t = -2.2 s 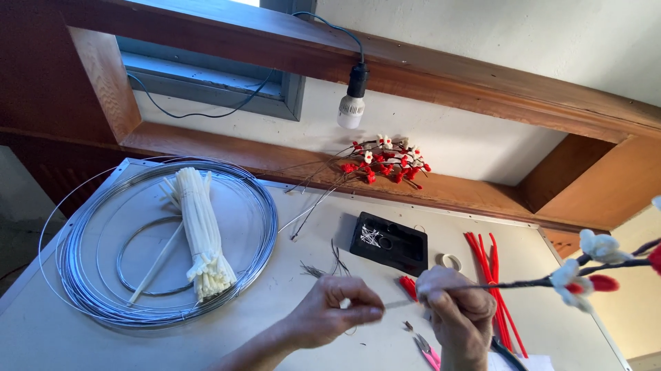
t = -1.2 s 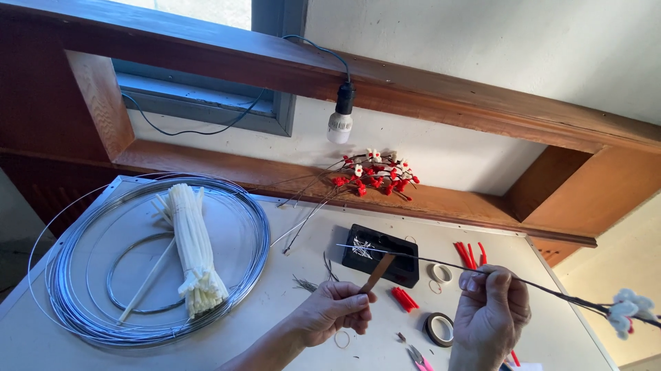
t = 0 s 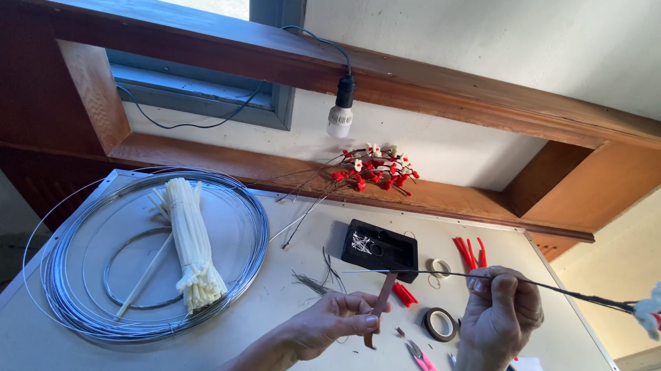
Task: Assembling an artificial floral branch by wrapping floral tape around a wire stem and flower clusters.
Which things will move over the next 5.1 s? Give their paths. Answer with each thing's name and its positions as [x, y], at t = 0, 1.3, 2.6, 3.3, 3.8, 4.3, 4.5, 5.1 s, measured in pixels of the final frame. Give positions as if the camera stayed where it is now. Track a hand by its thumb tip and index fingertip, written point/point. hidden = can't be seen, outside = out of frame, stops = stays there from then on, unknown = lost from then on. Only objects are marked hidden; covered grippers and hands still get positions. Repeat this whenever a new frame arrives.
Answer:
artificial branch with red and white flowers: [535, 283] [533, 280] [533, 283] [531, 291] [535, 284] [521, 295] [525, 291] [523, 277]
strip of brown floral tape: [381, 300] [365, 287] [375, 293] [362, 282] [374, 296] [345, 293] [381, 321] [358, 276]
left hand: [380, 320]/[384, 325] [359, 303]/[350, 312] [370, 310]/[361, 323] [345, 282]/[358, 264] [371, 309]/[379, 317] [337, 270]/[351, 276] [343, 276]/[360, 277] [342, 278]/[347, 235]
right hand: [507, 278]/[503, 274] [495, 273]/[489, 270] [509, 276]/[505, 273] [505, 291]/[492, 295] [509, 279]/[507, 273] [478, 296]/[467, 298] [503, 296]/[488, 299] [492, 277]/[477, 277]

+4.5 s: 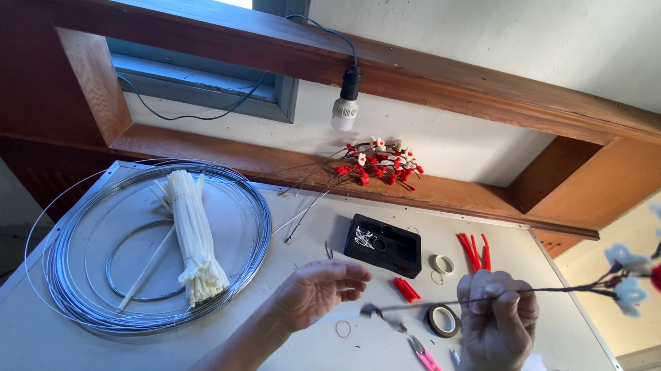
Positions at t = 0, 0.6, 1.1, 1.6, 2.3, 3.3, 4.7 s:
artificial branch with red and white flowers: [532, 291] [530, 275] [523, 269] [520, 273] [519, 287] [521, 301] [522, 301]
strip of brown floral tape: [384, 317] [361, 272] [348, 282] [352, 288] [346, 347] [366, 331] [328, 287]
left hand: [346, 272]/[363, 273] [345, 274]/[351, 231] [334, 290]/[351, 245] [367, 304]/[353, 281] [364, 320]/[368, 344] [370, 313]/[363, 312] [351, 275]/[357, 292]
right hand: [509, 295]/[494, 297] [497, 275]/[482, 275] [489, 272]/[485, 267] [475, 271]/[467, 272] [471, 294]/[463, 291] [475, 299]/[462, 298] [475, 300]/[468, 294]

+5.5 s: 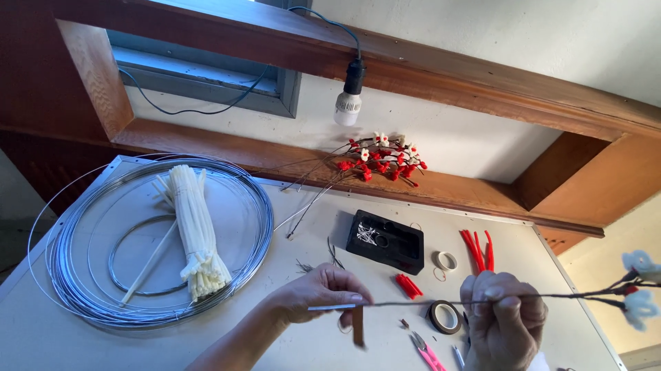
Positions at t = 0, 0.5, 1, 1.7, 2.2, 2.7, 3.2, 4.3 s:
artificial branch with red and white flowers: [535, 296] [523, 277] [551, 340] [532, 285] [522, 278] [544, 341] [535, 279] [532, 325]
strip of brown floral tape: [358, 324] hidden hidden [367, 245] [364, 253] [362, 260] [360, 266] [354, 351]
left hand: [360, 297]/[372, 301] [361, 274]/[355, 262] [361, 334]/[370, 355] [354, 278]/[358, 232] [369, 282]/[363, 269] [358, 361]/outside [359, 339]/[383, 317] [371, 336]/[375, 336]
right hand: [505, 297]/[490, 298] [478, 272]/[474, 264] [520, 349]/[505, 348] [489, 278]/[487, 269] [474, 272]/[468, 267] [501, 349]/[486, 351] [492, 269]/[489, 262] [473, 329]/[458, 322]

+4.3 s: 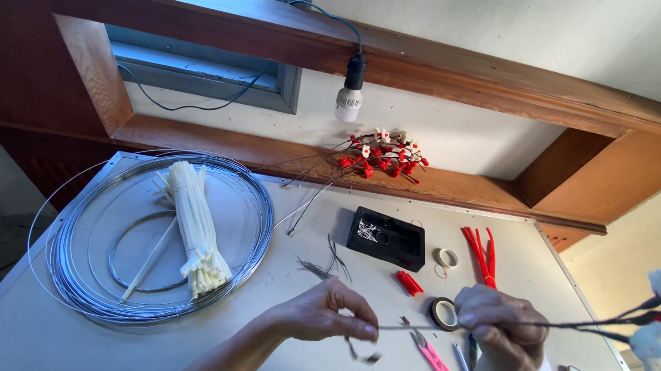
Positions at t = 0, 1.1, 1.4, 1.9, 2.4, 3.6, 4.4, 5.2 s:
artificial branch with red and white flowers: [537, 325] [532, 283] [527, 273] [550, 351] [534, 272] [562, 334] [529, 290] [524, 285]
strip of brown floral tape: [356, 350] [352, 269] [359, 269] [349, 360] [351, 272] [353, 358] [356, 273] [352, 261]
left hand: [373, 335]/[377, 335] [351, 257]/[360, 260] [339, 247]/[336, 239] [361, 345]/[365, 358] [339, 269]/[371, 270] [365, 311]/[377, 356] [371, 280]/[350, 266] [348, 263]/[352, 254]
right hand: [477, 329]/[461, 322] [488, 277]/[485, 269] [482, 267]/[475, 259] [501, 352]/[488, 350] [492, 268]/[487, 261] [513, 330]/[514, 337] [480, 280]/[476, 273] [475, 273]/[470, 266]

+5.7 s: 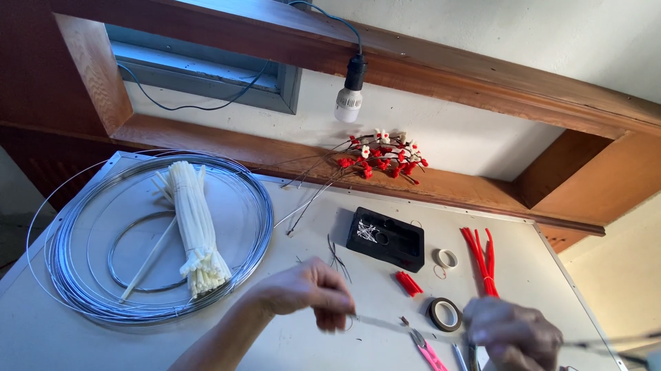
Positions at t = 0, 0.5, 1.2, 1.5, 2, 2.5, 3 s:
artificial branch with red and white flowers: [547, 343] [533, 285] [546, 327] [561, 364] [526, 276] [500, 248] [519, 281]
strip of brown floral tape: [350, 267] [345, 274] [351, 264] [353, 260] [357, 254] [349, 292] [340, 336]
left hand: [352, 307]/[353, 315] [364, 362]/[376, 364] [362, 326]/[364, 329] [358, 370]/outside [329, 237]/[348, 230] [366, 280]/[353, 270] [356, 306]/[348, 324]
right hand: [500, 345]/[476, 341] [495, 284]/[479, 282] [487, 319]/[486, 328] outside [479, 272]/[472, 267] [453, 244]/[444, 251] [479, 290]/[465, 290]

